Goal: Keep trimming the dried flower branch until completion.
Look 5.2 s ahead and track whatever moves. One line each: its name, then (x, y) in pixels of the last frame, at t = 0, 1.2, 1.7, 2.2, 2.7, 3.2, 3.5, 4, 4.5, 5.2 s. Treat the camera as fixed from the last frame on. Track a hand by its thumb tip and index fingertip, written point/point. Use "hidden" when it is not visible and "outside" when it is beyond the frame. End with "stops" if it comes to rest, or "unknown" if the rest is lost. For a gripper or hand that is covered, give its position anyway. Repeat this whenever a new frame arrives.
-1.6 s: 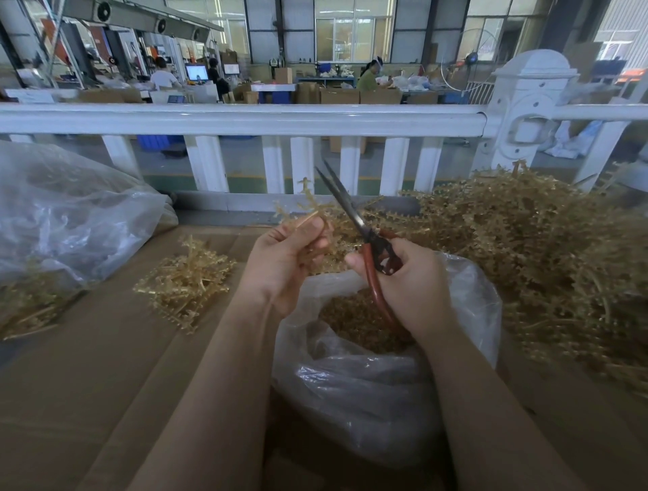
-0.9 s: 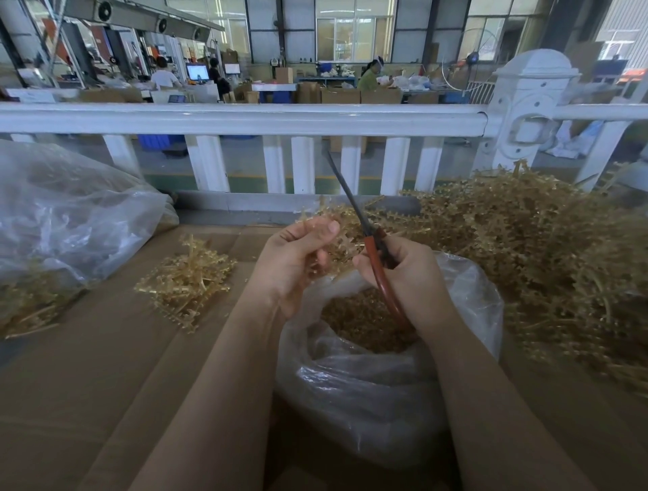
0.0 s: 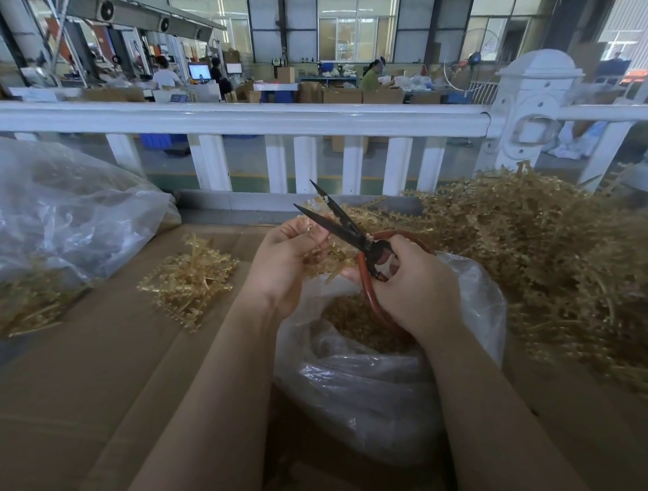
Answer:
red-handled scissors: (367, 244) (384, 228) (372, 233) (368, 237) (363, 243) (363, 242) (364, 241) (382, 227) (411, 215) (375, 237)
golden dried flower branch: (330, 243) (345, 243) (346, 240) (340, 233) (333, 237) (333, 237) (336, 237) (350, 241) (359, 257) (309, 200)
left hand: (328, 230)/(329, 239) (349, 238)/(340, 221) (349, 231)/(345, 220) (324, 219)/(331, 221) (322, 219)/(331, 220) (323, 216)/(329, 220) (321, 215)/(326, 217) (343, 225)/(347, 221) (351, 253)/(360, 259) (321, 216)/(325, 221)
right hand: (340, 269)/(375, 262) (361, 252)/(366, 254) (354, 260)/(358, 262) (343, 258)/(365, 259) (342, 267)/(372, 267) (339, 267)/(371, 269) (339, 264)/(367, 274) (358, 252)/(363, 256) (381, 237)/(386, 251) (346, 260)/(364, 257)

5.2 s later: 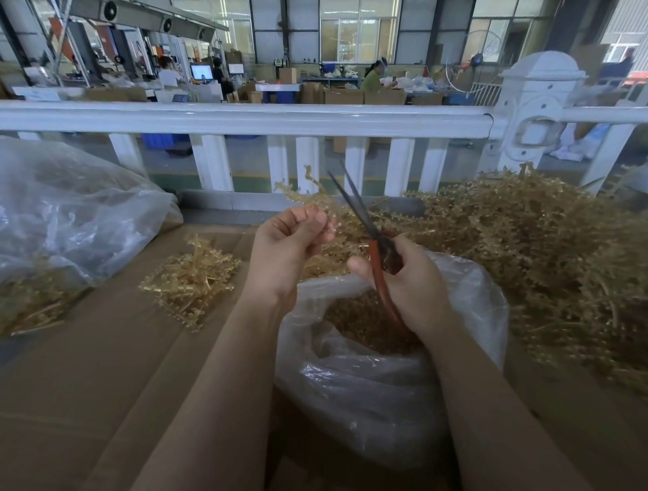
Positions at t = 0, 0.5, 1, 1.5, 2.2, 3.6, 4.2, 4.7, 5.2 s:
red-handled scissors: (378, 238) (365, 246) (364, 247) (365, 246) (367, 243) (386, 227) (376, 233) (370, 241) (367, 243)
golden dried flower branch: (312, 200) (308, 196) (302, 195) (313, 197) (319, 204) (349, 242) (344, 224) (331, 223) (330, 225)
left hand: (323, 216)/(327, 221) (320, 221)/(325, 215) (315, 221)/(320, 212) (328, 227)/(329, 219) (335, 232)/(336, 228) (364, 257)/(364, 255) (345, 233)/(348, 235) (331, 223)/(337, 237) (328, 226)/(338, 238)
right hand: (349, 260)/(366, 258) (339, 272)/(367, 260) (340, 271)/(371, 273) (341, 269)/(371, 269) (342, 270)/(374, 265) (363, 251)/(366, 253) (349, 250)/(366, 250) (344, 265)/(384, 260) (341, 270)/(381, 271)

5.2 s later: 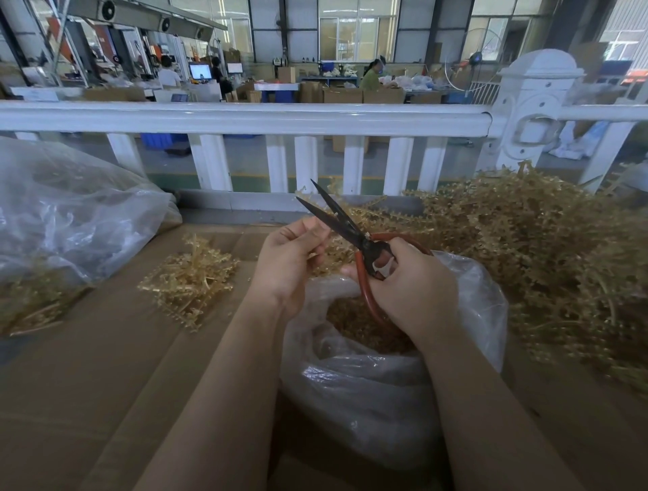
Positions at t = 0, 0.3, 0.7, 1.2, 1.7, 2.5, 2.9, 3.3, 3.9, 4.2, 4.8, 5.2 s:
red-handled scissors: (366, 243) (366, 244) (366, 245) (367, 244) (368, 242) (368, 245) (365, 251) (373, 238) (375, 233) (368, 244) stops
golden dried flower branch: (328, 225) (330, 225) (333, 218) (335, 220) (336, 219) (334, 220) (318, 231) (349, 235) (343, 230) stops
left hand: (327, 226)/(337, 238) (330, 226)/(335, 227) (332, 234)/(335, 227) (338, 244)/(340, 229) (337, 240)/(340, 229) (337, 242)/(338, 235) (318, 234)/(316, 227) (352, 255)/(350, 243) (337, 230)/(340, 230) (325, 227)/(334, 228) (330, 233)/(338, 230) (329, 235)/(339, 230)
right hand: (340, 269)/(379, 271) (344, 269)/(386, 279) (341, 269)/(378, 268) (343, 268)/(382, 264) (346, 261)/(386, 265) (343, 270)/(381, 272) (345, 270)/(373, 273) (352, 254)/(359, 258) (350, 252)/(368, 256) (341, 269)/(369, 259) (344, 271)/(383, 276) (342, 270)/(376, 269)

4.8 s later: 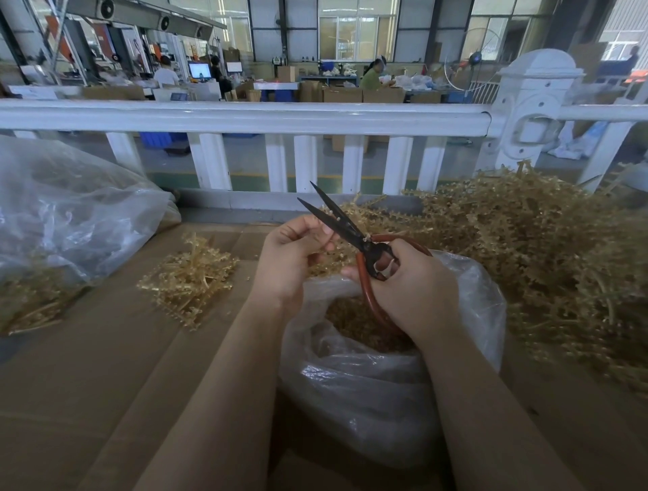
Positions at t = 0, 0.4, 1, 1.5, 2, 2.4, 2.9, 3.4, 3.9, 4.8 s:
red-handled scissors: (366, 245) (364, 246) (366, 245) (364, 244) (371, 237) (375, 237) (380, 236) (398, 224) (369, 241) (362, 245)
golden dried flower branch: (338, 227) (338, 226) (342, 228) (342, 229) (344, 228) (347, 234) (352, 251) (306, 184) (307, 183) (311, 185)
left hand: (328, 231)/(336, 229) (328, 233)/(337, 229) (332, 237)/(339, 230) (332, 240)/(333, 231) (334, 236)/(331, 228) (343, 227)/(352, 242) (351, 250)/(354, 258) (313, 203)/(322, 203) (317, 206)/(323, 200) (317, 213)/(325, 207)
right hand: (343, 269)/(382, 275) (340, 269)/(375, 268) (341, 269)/(374, 270) (341, 269)/(377, 275) (350, 261)/(357, 264) (360, 252)/(365, 252) (366, 250)/(370, 245) (364, 240)/(380, 240) (340, 265)/(365, 257) (338, 271)/(366, 268)

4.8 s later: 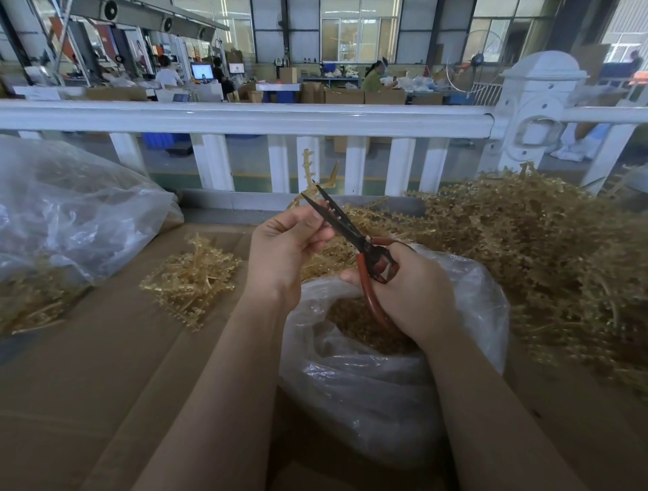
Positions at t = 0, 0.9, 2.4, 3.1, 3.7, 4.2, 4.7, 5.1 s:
red-handled scissors: (366, 246) (368, 243) (389, 226) (399, 223) (397, 225) (371, 243) stops
golden dried flower branch: (315, 186) (323, 190) (356, 241) (368, 223) (350, 230) (331, 218) (335, 232) (336, 231)
left hand: (320, 214)/(329, 208) (333, 215)/(338, 216) (366, 246)/(369, 244) (361, 231)/(355, 217) (360, 228)/(360, 224) (335, 222)/(339, 224) (337, 229)/(345, 230) (342, 227)/(345, 230)
right hand: (342, 272)/(369, 270) (346, 270)/(374, 269) (368, 248)/(369, 247) (375, 250)/(376, 254) (372, 249)/(375, 253) (345, 266)/(368, 257) (344, 268)/(371, 262) (347, 266)/(371, 262)

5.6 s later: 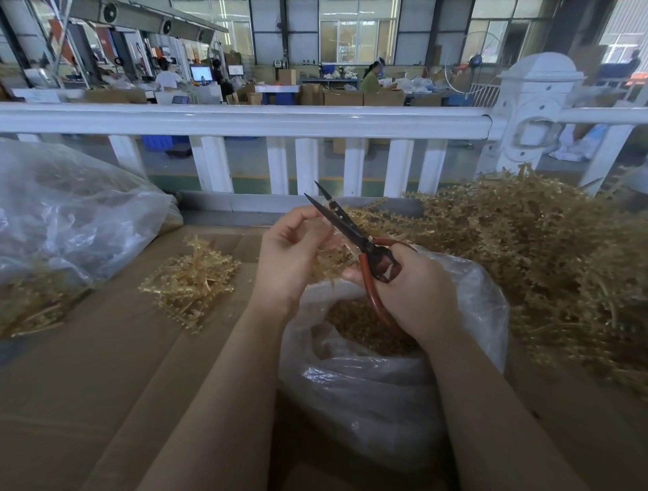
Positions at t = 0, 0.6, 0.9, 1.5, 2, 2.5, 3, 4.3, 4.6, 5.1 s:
red-handled scissors: (367, 246) (369, 244) (368, 245) (367, 244) (372, 243) (384, 232) (419, 223) (397, 227) (401, 225) (382, 235)
golden dried flower branch: (333, 235) (333, 236) (333, 236) (335, 239) (334, 238) (349, 245) (368, 236) (360, 216) (347, 219) (322, 208)
left hand: (328, 221)/(335, 217) (335, 225)/(341, 223) (334, 227)/(341, 223) (336, 229)/(344, 229) (332, 224)/(338, 223) (353, 233)/(358, 217) (351, 224)/(335, 228) (364, 236)/(363, 237) (369, 244)/(371, 252) (340, 220)/(340, 241)
right hand: (343, 271)/(373, 272) (345, 269)/(367, 266) (345, 270)/(370, 273) (345, 268)/(364, 267) (346, 263)/(365, 267) (356, 255)/(362, 255) (381, 242)/(387, 246) (367, 246)/(373, 254) (370, 248)/(374, 253) (357, 255)/(369, 257)

